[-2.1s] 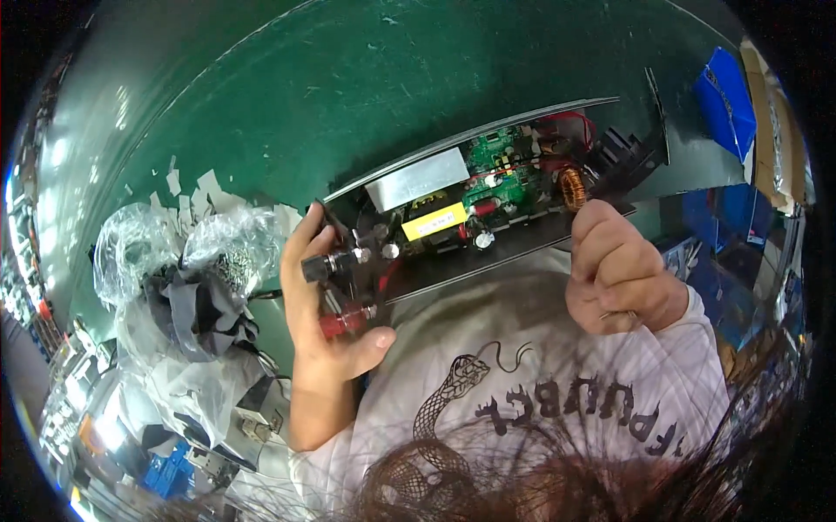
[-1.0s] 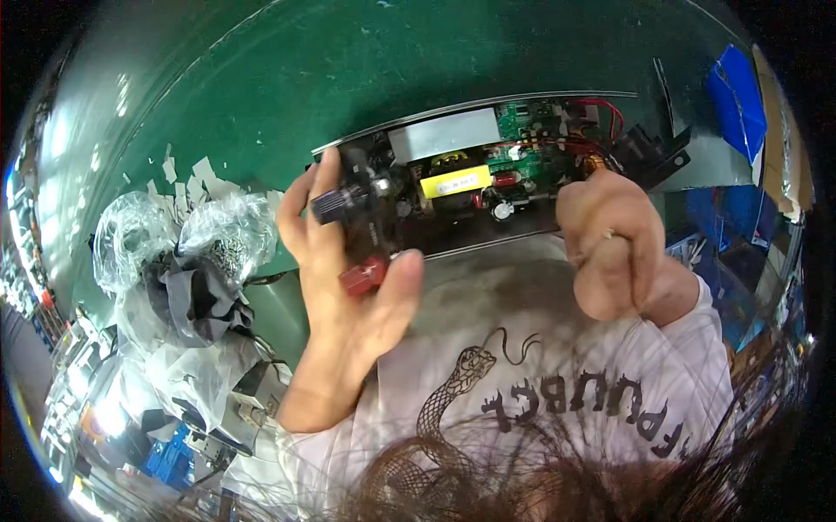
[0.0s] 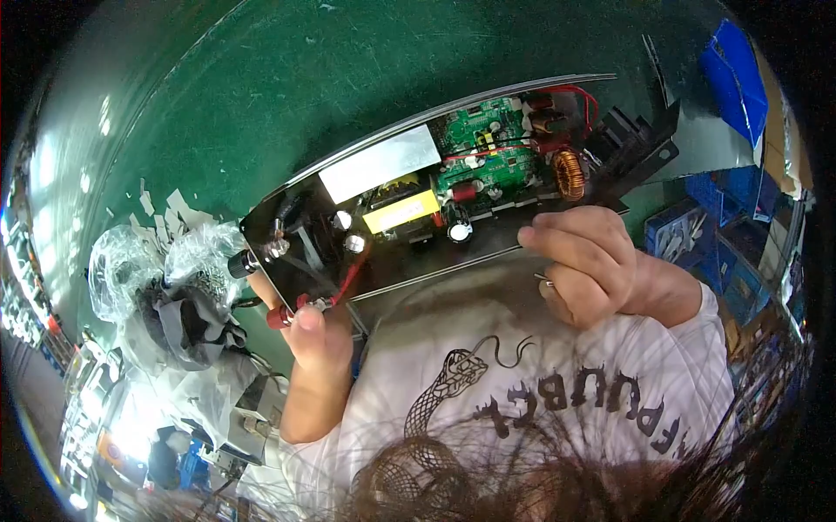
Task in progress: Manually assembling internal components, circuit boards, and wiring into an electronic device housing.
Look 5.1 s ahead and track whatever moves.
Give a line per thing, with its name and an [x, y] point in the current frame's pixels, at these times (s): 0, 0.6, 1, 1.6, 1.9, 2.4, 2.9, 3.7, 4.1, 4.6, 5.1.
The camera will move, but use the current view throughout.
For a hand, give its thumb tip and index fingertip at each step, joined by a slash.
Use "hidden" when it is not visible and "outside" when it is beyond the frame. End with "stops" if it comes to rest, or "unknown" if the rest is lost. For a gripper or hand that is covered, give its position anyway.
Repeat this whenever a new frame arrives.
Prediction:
black end panel with fan and red and black terminals: [277, 271] [321, 264] [332, 253] [332, 248] [336, 240] [331, 244] [334, 240] [336, 238] [338, 239] [328, 243] [307, 252]
small silver screw: [542, 278] [542, 277] [538, 274] [533, 274] [562, 283] [568, 273] [557, 273] [554, 268] stops
left hand: [297, 312]/[278, 237] [391, 287]/[291, 218] [408, 280]/[307, 209] [406, 273]/[320, 208] [403, 266]/[323, 213] [396, 266]/[311, 212] [397, 260]/[325, 215] [398, 258]/[320, 202] [415, 255]/[333, 188] [399, 264]/[305, 194] [373, 274]/[290, 212]
right hand: [533, 274]/[563, 267] [532, 277]/[560, 265] [539, 269]/[557, 261] [530, 270]/[551, 263] [541, 271]/[568, 266] [572, 256]/[575, 258] [562, 269]/[572, 258] [566, 246]/[573, 262] stops

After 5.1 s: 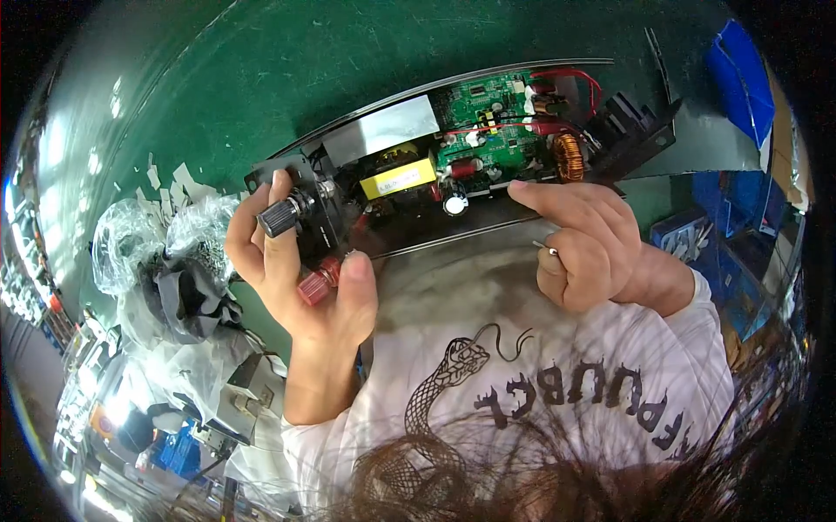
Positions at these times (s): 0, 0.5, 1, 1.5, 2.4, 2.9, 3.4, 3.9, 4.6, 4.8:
black end panel with fan and red and black terminals: [303, 219] [323, 214] [310, 218] [294, 223] [306, 224] [317, 218] [315, 219] [318, 217] [297, 224] [297, 224]
small silver screw: [546, 248] [543, 248] [542, 248] [540, 250] [542, 250] [538, 250] [537, 250] [540, 253] [585, 289] [595, 298]
left hand: [368, 245]/[289, 179] [395, 242]/[316, 168] [383, 248]/[300, 179] [352, 258]/[271, 189] [360, 259]/[287, 191] [378, 249]/[307, 183] [390, 253]/[317, 185] [390, 250]/[314, 178] [304, 326]/[195, 244] [408, 391]/[397, 396]
right hand: [563, 229]/[572, 245] [557, 232]/[568, 245] [552, 231]/[569, 245] [551, 232]/[568, 245] [552, 234]/[568, 244] [549, 234]/[565, 246] [548, 234]/[563, 246] [556, 237]/[568, 249] [580, 297]/[590, 291] [567, 302]/[575, 299]

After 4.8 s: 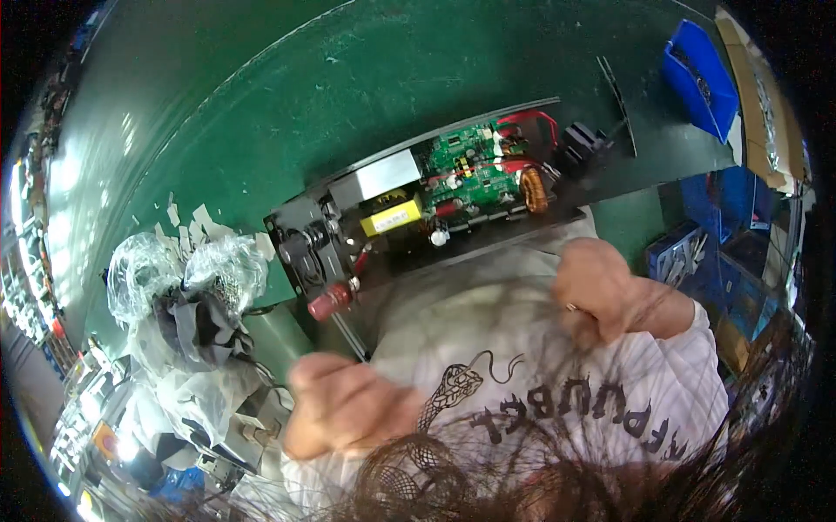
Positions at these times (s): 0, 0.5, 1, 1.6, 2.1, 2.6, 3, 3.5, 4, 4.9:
open black device housing with circuit board: [423, 204] [423, 204] [411, 187] [409, 183] [409, 184] [409, 185] [407, 184] [411, 187] [409, 182] [418, 195]
left hand: [406, 401]/[394, 400] [483, 329]/[507, 312] [442, 269]/[458, 243] [436, 248]/[456, 219] [437, 247]/[455, 220] [437, 242]/[452, 219] [439, 237]/[453, 216] [449, 234]/[442, 251] [447, 225]/[440, 221] [435, 266]/[447, 237]
right hand: [545, 314]/[551, 310] [507, 301]/[507, 296] [498, 223]/[500, 211] [492, 217]/[492, 203] [492, 217]/[508, 212] [496, 216]/[523, 217] [497, 215]/[529, 219] [500, 227]/[510, 211] [499, 217]/[510, 201] [527, 219]/[536, 221]

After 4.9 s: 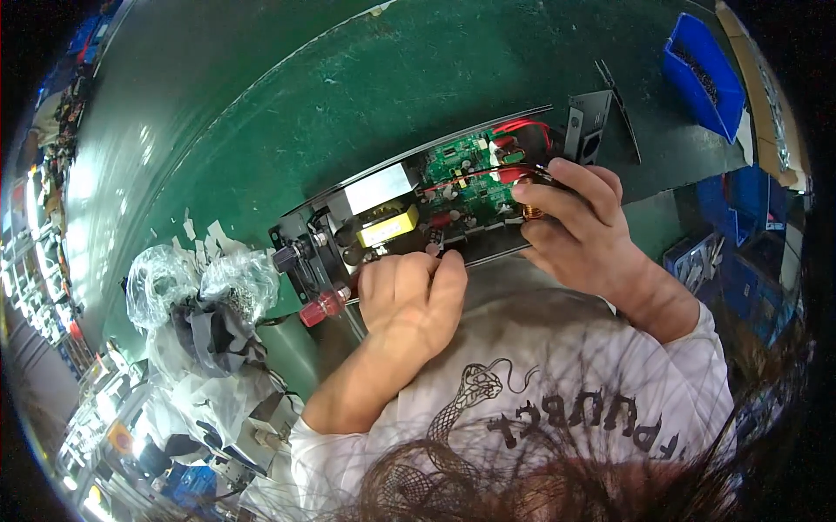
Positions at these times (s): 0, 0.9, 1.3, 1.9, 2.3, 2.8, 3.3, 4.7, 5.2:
left hand: [443, 279]/[453, 250] [461, 255]/[471, 208] [465, 254]/[468, 234] [464, 260]/[470, 245] [459, 262]/[463, 249] [467, 261]/[471, 257] [358, 339]/[352, 338] [231, 293]/[225, 292] [419, 338]/[423, 340]
right hand: [534, 232]/[543, 234] [533, 232]/[526, 215] [531, 218]/[524, 212] [532, 220]/[524, 217] [512, 239]/[499, 227] [520, 244]/[517, 242] [584, 230]/[577, 231] [607, 188]/[607, 188] [467, 342]/[448, 336]

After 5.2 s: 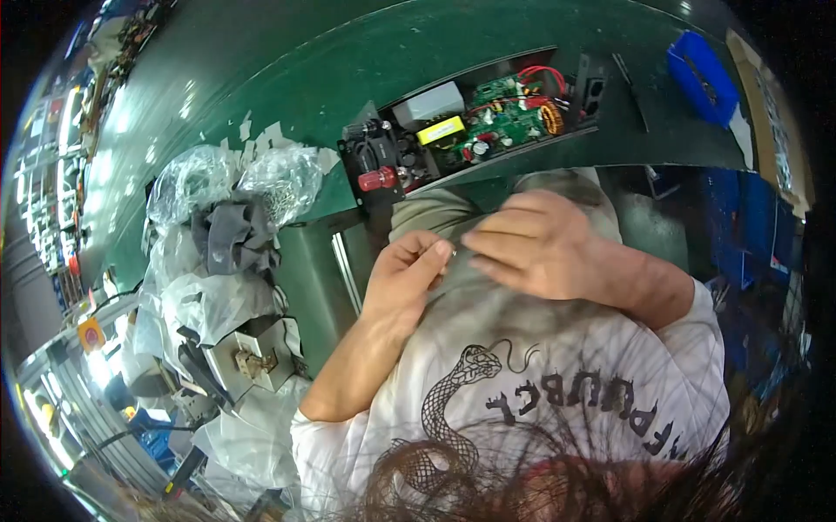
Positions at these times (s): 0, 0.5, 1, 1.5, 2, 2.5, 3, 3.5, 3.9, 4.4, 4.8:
open black device housing with circuit board: [468, 128] [468, 128] [473, 131] [475, 129] [462, 129] [459, 119] outside hidden hidden hidden hidden
black end panel with fan and red and black terminals: [370, 162] [370, 162] [370, 162] [370, 162] [370, 162] [370, 148] outside hidden hidden hidden hidden
gray insulating sheets: [236, 235] [236, 235] [236, 235] [236, 235] [236, 235] [236, 235] [236, 235] [236, 235] [233, 211] [198, 202] [211, 186]
left hand: [445, 245]/[447, 252] [455, 220]/[463, 232] [428, 219]/[447, 221] [412, 219]/[431, 224] [409, 211]/[427, 213] [431, 214]/[449, 217] [430, 221]/[449, 219] [334, 214]/[325, 209] [253, 218]/[243, 213] [224, 206]/[215, 210] [247, 193]/[223, 168]
right hand: [491, 253]/[476, 236] [487, 250]/[480, 238] [475, 190]/[472, 181] [470, 185]/[476, 184] [473, 169]/[467, 149] [482, 164]/[482, 156] outside [333, 31]/[300, 11] [300, 190]/[273, 171] [250, 225]/[230, 222] [229, 141]/[222, 190]

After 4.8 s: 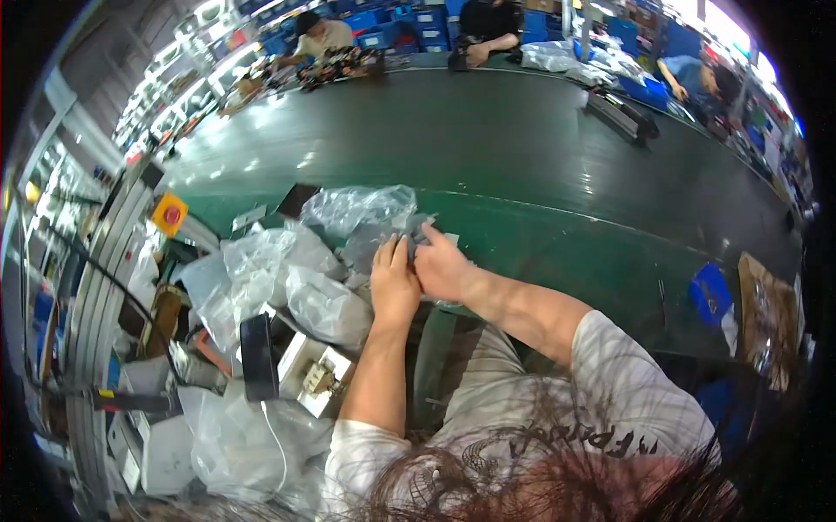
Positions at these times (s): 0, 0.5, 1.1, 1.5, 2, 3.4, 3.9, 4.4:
gray insulating sheets: [385, 240] [378, 249] [353, 258] [366, 263] stops
left hand: [402, 266]/[400, 237] [387, 272]/[380, 264] [378, 274]/[353, 256] [493, 306]/[495, 278] [501, 314]/[504, 303] [522, 280]/[521, 283] [526, 284]/[521, 287] [523, 288]/[519, 291]
right hand: [421, 224]/[383, 250] [418, 236]/[410, 245] [680, 275]/[681, 275] [693, 288]/[695, 284] [693, 289]/[693, 288] [564, 281]/[570, 275] [527, 291]/[531, 287] [526, 297]/[530, 292]

